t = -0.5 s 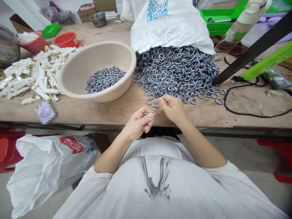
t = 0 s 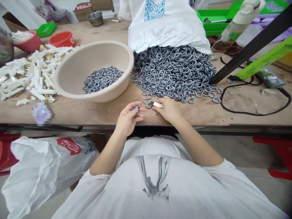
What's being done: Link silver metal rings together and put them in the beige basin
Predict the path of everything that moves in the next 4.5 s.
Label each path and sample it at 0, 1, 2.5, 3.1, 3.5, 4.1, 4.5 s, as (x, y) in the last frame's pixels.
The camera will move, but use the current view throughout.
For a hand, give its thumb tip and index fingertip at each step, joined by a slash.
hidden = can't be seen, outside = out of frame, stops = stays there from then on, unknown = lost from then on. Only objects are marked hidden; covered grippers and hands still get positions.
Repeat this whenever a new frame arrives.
small white-handled knife: (157, 105) (148, 115) (151, 107) (147, 112) (143, 100) (154, 103) (154, 103)
bunch of silver rings: (137, 111) (143, 112) (143, 112) (143, 114) (134, 116) (144, 112) (144, 114)
left hand: (140, 108)/(140, 105) (143, 102)/(142, 116) (145, 104)/(143, 119) (146, 105)/(143, 120) (135, 106)/(138, 109) (146, 104)/(146, 110) (146, 104)/(144, 115)
right hand: (153, 105)/(156, 105) (145, 116)/(150, 120) (147, 109)/(148, 110) (147, 111)/(153, 118) (141, 104)/(144, 100) (147, 101)/(149, 110) (145, 108)/(149, 108)

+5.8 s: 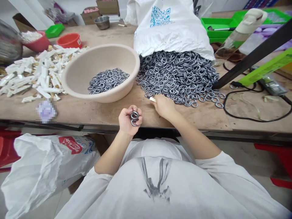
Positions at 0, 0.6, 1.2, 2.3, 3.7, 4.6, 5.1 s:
small white-handled knife: (152, 99) (158, 113) (155, 110) (150, 108) (157, 108) (154, 96) (147, 100)
bunch of silver rings: (135, 118) (149, 116) (147, 117) (144, 122) (147, 119) (142, 121) (138, 118)
left hand: (134, 108)/(134, 111) (154, 107)/(151, 114) (152, 106)/(148, 116) (150, 109)/(146, 118) (148, 105)/(147, 118) (144, 105)/(143, 119) (136, 100)/(138, 114)
right hand: (152, 101)/(153, 102) (148, 115)/(150, 107) (152, 110)/(152, 115) (143, 108)/(147, 111) (151, 110)/(151, 112) (150, 99)/(154, 100) (142, 104)/(145, 99)

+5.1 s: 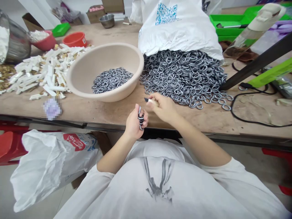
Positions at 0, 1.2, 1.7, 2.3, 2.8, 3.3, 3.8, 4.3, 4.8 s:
small white-handled knife: (150, 100) (147, 95) (153, 102) (154, 108) (153, 117) (152, 102) (141, 96) (153, 97) (155, 105)
bunch of silver rings: (141, 119) (137, 120) (146, 113) (146, 120) (146, 121) (138, 119) (134, 119) (136, 120) (147, 119)
silver ring: hidden (137, 93) (137, 93) (137, 93) (137, 93) (137, 93) (137, 93) (143, 99) (150, 115)
left hand: (139, 100)/(141, 114) (138, 105)/(137, 113) (147, 106)/(147, 111) (149, 108)/(149, 116) (149, 109)/(146, 117) (141, 106)/(139, 115) (137, 109)/(134, 117) (141, 108)/(137, 109) (149, 112)/(147, 119)
right hand: (145, 104)/(148, 99) (151, 95)/(150, 95) (146, 104)/(151, 110) (148, 110)/(149, 109) (150, 119)/(151, 124) (143, 106)/(148, 107) (137, 99)/(138, 99) (144, 98)/(144, 104) (150, 109)/(151, 110)

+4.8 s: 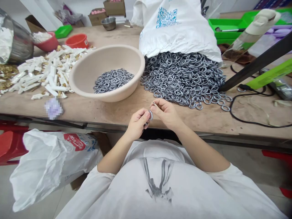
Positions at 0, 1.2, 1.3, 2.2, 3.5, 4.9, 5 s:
small white-handled knife: (156, 105) (156, 98) (155, 101) (157, 110) hidden (169, 108) (170, 107)
bunch of silver rings: (148, 119) (145, 120) (140, 120) (146, 115) (105, 51) hidden hidden
silver ring: (151, 114) (148, 116) (142, 114) hidden hidden hidden hidden
left hand: (150, 112)/(148, 119) (149, 113)/(144, 120) (145, 110)/(141, 117) (149, 107)/(148, 112) (114, 54)/(110, 38) (165, 104)/(161, 99) (165, 105)/(160, 103)
right hand: (151, 109)/(152, 110) (150, 102)/(154, 105) (154, 102)/(155, 103) (151, 109)/(152, 111) (173, 95)/(170, 106) (161, 108)/(162, 110) (160, 109)/(162, 113)

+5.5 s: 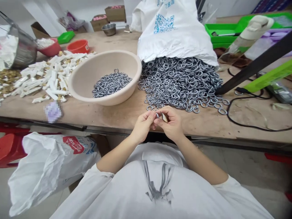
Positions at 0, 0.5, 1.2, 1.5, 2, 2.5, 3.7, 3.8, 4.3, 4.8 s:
small white-handled knife: (164, 117) (158, 123) (149, 109) (143, 109) (154, 112) (153, 118) (159, 111) (158, 112) (164, 110) (153, 120)
bunch of silver rings: (157, 115) (155, 117) (139, 116) (131, 116) (149, 116) (148, 117) (151, 121) (151, 121) (150, 121) (149, 120)
left hand: (157, 111)/(156, 120) (153, 109)/(151, 122) (138, 108)/(141, 112) (132, 107)/(133, 111) (151, 113)/(150, 122) (150, 111)/(147, 124) (154, 113)/(154, 122) (155, 115)/(154, 124) (154, 114)/(150, 124) (151, 113)/(147, 122)
right hand: (154, 119)/(155, 114) (157, 123)/(157, 127) (150, 109)/(150, 108) (148, 108)/(147, 109) (148, 112)/(148, 117) (152, 118)/(153, 122) (152, 110)/(153, 118) (151, 110)/(153, 118) (156, 112)/(156, 117) (149, 122)/(154, 128)

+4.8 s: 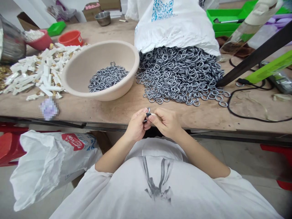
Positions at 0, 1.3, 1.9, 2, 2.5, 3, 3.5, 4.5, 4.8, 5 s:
small white-handled knife: (151, 114) (159, 103) (158, 109) (163, 106) (150, 114) (152, 102) (142, 98) (159, 100) (148, 112) (150, 109)
bunch of silver rings: (147, 114) (147, 115) (149, 115) (150, 115) (147, 113) (143, 116) (133, 115) (144, 113) stops
left hand: (150, 107)/(146, 117) (150, 103)/(152, 110) (154, 108)/(149, 116) (153, 107)/(149, 117) (150, 107)/(145, 116) (144, 109)/(142, 118) (134, 105)/(136, 107) (149, 105)/(146, 115) (148, 104)/(144, 115) (150, 107)/(146, 118)
right hand: (148, 116)/(153, 122) (151, 103)/(152, 109) (152, 109)/(153, 110) (155, 106)/(154, 112) (148, 115)/(155, 122) (141, 102)/(145, 107) (147, 96)/(147, 96) (151, 102)/(152, 108) (146, 114)/(150, 118) (149, 107)/(154, 114)

